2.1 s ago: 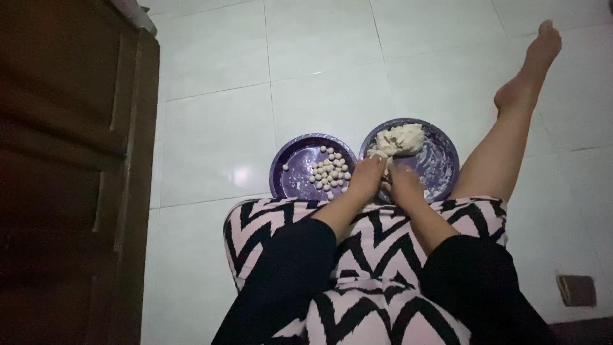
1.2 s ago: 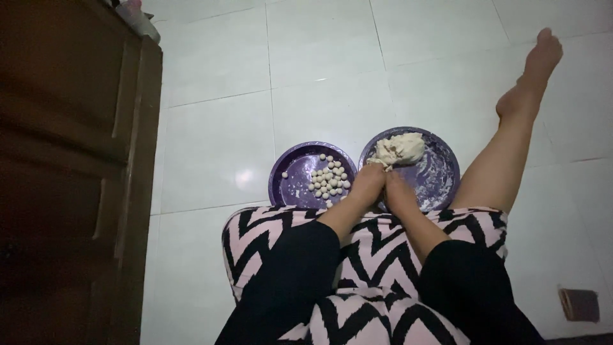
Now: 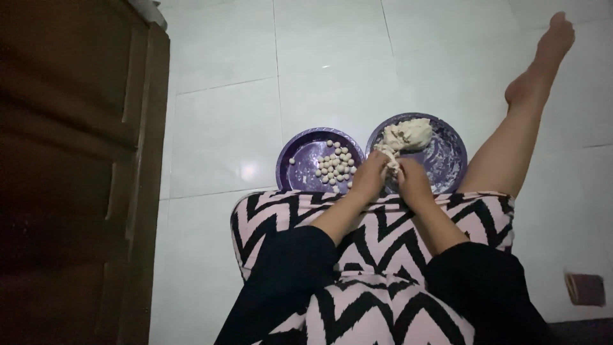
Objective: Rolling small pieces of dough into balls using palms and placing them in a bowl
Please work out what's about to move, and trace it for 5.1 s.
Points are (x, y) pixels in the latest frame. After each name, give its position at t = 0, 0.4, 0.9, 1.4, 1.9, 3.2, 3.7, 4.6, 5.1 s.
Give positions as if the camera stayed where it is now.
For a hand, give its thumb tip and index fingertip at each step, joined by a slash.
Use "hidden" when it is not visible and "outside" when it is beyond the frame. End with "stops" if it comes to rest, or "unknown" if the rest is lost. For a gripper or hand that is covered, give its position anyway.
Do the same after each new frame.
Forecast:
small dough piece for a ball: hidden hidden hidden (387, 161) (382, 176) (387, 182) (387, 188) (421, 173) (423, 171)
ragged handful of dough: (392, 167) (393, 170) (391, 166) (399, 179) stops
left hand: (386, 168)/(389, 163) (385, 173)/(385, 171) (385, 170)/(384, 165) (392, 164)/(382, 155) (386, 183)/(369, 153) (390, 187)/(388, 174) (392, 193)/(390, 183) (396, 178)/(394, 171) (392, 170)/(387, 168)
right hand: (398, 170)/(395, 161) (395, 176)/(391, 167) (393, 171)/(392, 165) (387, 176)/(390, 157) (383, 180)/(384, 171) (388, 195)/(386, 187) (393, 198)/(394, 187) (421, 177)/(419, 169) (430, 175)/(425, 169)

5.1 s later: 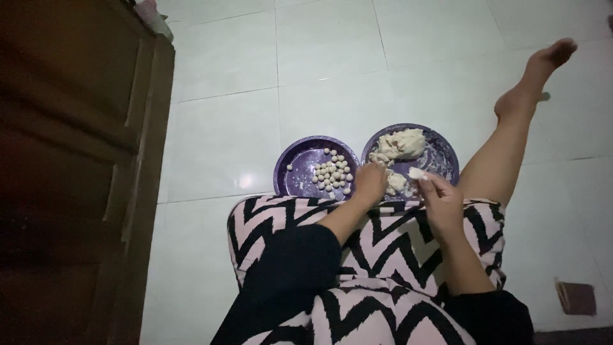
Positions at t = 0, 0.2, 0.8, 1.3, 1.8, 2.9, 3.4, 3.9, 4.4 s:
small dough piece for a ball: (417, 173) (394, 179) hidden hidden hidden hidden hidden hidden hidden
left hand: (387, 175)/(383, 174) (374, 150)/(387, 149) (359, 189)/(346, 158) (341, 182)/(331, 157) (344, 191)/(339, 151) (340, 196)/(344, 165) (330, 195)/(331, 157) (316, 212)/(326, 163) (332, 217)/(337, 164)
right hand: (423, 177)/(418, 172) (397, 182)/(394, 180) (368, 184)/(365, 155) (359, 204)/(355, 168) (370, 213)/(364, 169) (362, 186)/(374, 151) (381, 195)/(380, 148) (365, 207)/(361, 158) (381, 196)/(369, 144)

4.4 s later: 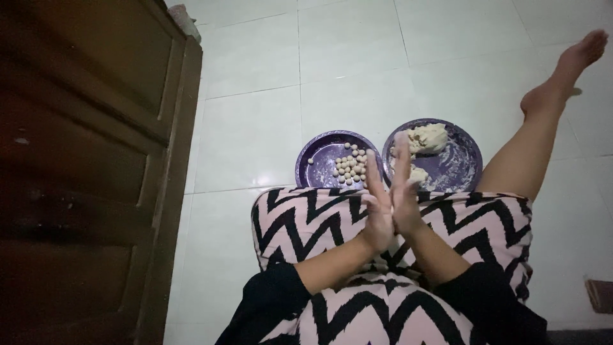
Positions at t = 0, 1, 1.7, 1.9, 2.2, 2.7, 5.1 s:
left hand: (363, 199)/(366, 150) (378, 185)/(377, 141) (347, 183)/(362, 136) (349, 182)/(373, 134) (356, 173)/(361, 139) (396, 184)/(376, 154) (363, 182)/(368, 147)
right hand: (412, 178)/(398, 131) (406, 196)/(392, 143) (427, 199)/(416, 142) (423, 182)/(419, 128) (414, 189)/(420, 136) (442, 175)/(429, 129) (402, 194)/(386, 151)

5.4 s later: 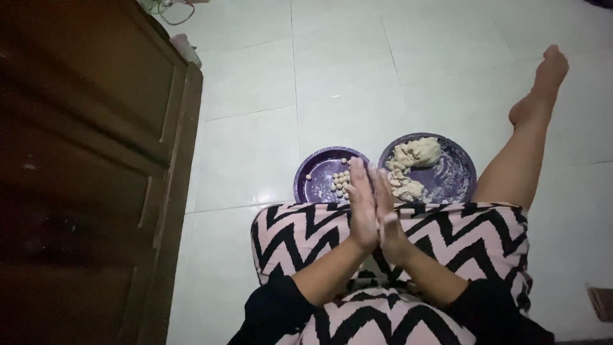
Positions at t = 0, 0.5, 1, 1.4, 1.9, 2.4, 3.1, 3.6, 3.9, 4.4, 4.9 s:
small dough piece for a ball: (379, 225) (380, 225) (381, 226) hidden hidden hidden hidden hidden hidden hidden (358, 179)
left hand: (351, 190)/(357, 162) (363, 206)/(371, 168) (353, 202)/(353, 163) (385, 206)/(373, 172) (366, 202)/(365, 164) (367, 202)/(370, 170) (359, 200)/(362, 166) (355, 199)/(358, 163) (356, 202)/(361, 169) (361, 192)/(362, 170) (356, 169)/(350, 163)
right hand: (396, 220)/(376, 168) (407, 206)/(387, 158) (405, 214)/(387, 163) (408, 205)/(386, 160) (410, 206)/(392, 158) (415, 196)/(397, 150) (410, 199)/(389, 154) (411, 196)/(396, 153) (401, 200)/(393, 162) (383, 190)/(375, 169) (368, 166)/(359, 166)

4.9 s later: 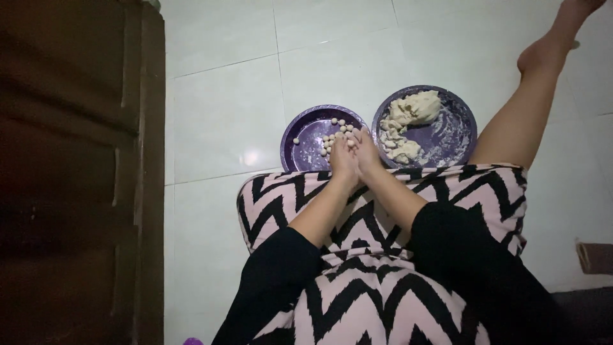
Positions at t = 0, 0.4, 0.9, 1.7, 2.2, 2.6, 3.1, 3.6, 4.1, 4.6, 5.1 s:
small dough piece for a ball: (351, 143) (354, 154) (358, 167) (358, 167) (358, 167) (358, 167) (358, 167) (358, 167) (358, 167) (358, 167) hidden
small pale dough piece: hidden hidden hidden hidden (413, 155) (413, 152) (408, 150) (411, 151) (429, 148) (416, 148) (383, 171)
ragged handful of dough: (405, 151) (405, 151) (398, 147) (408, 146) (411, 153) (414, 157) (417, 164) (413, 160) stops
left hand: (349, 133)/(342, 126) (376, 140)/(367, 127) (391, 147)/(393, 137) (410, 134)/(401, 131) (412, 150)/(409, 146) (412, 152)/(404, 143) (406, 150)/(402, 144) (411, 156)/(409, 144) (401, 145)/(402, 134) (402, 154)/(404, 149) (383, 147)/(381, 131)
right hand: (362, 128)/(352, 127) (391, 139)/(396, 130) (394, 151)/(402, 149) (404, 146)/(406, 132) (409, 157)/(415, 148) (412, 158)/(416, 148) (407, 160)/(411, 147) (408, 158)/(413, 150) (424, 150)/(426, 145) (414, 152)/(418, 145) (382, 173)/(377, 170)

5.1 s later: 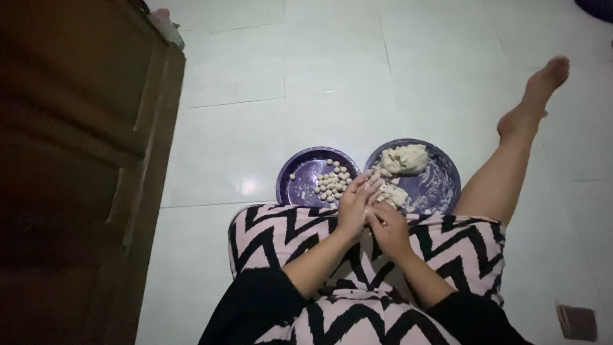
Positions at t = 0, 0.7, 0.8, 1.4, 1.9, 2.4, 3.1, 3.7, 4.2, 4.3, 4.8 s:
small pale dough piece: (368, 210) hidden hidden hidden hidden (369, 271) hidden hidden hidden hidden hidden
left hand: (369, 187)/(368, 173) (364, 223)/(346, 191) (365, 226)/(344, 192) (343, 221)/(331, 186) (353, 245)/(340, 196) (346, 249)/(341, 203) (349, 228)/(337, 195) (332, 224)/(324, 191) (333, 225)/(332, 191) (333, 234)/(333, 198) (328, 235)/(332, 193)
right hand: (366, 212)/(363, 209) (372, 207)/(363, 174) (382, 209)/(375, 172) (365, 252)/(349, 197) (387, 231)/(378, 180) (375, 226)/(376, 178) (358, 242)/(371, 199) (349, 234)/(364, 196) (372, 269)/(357, 199) (375, 253)/(362, 194) (376, 243)/(367, 190)

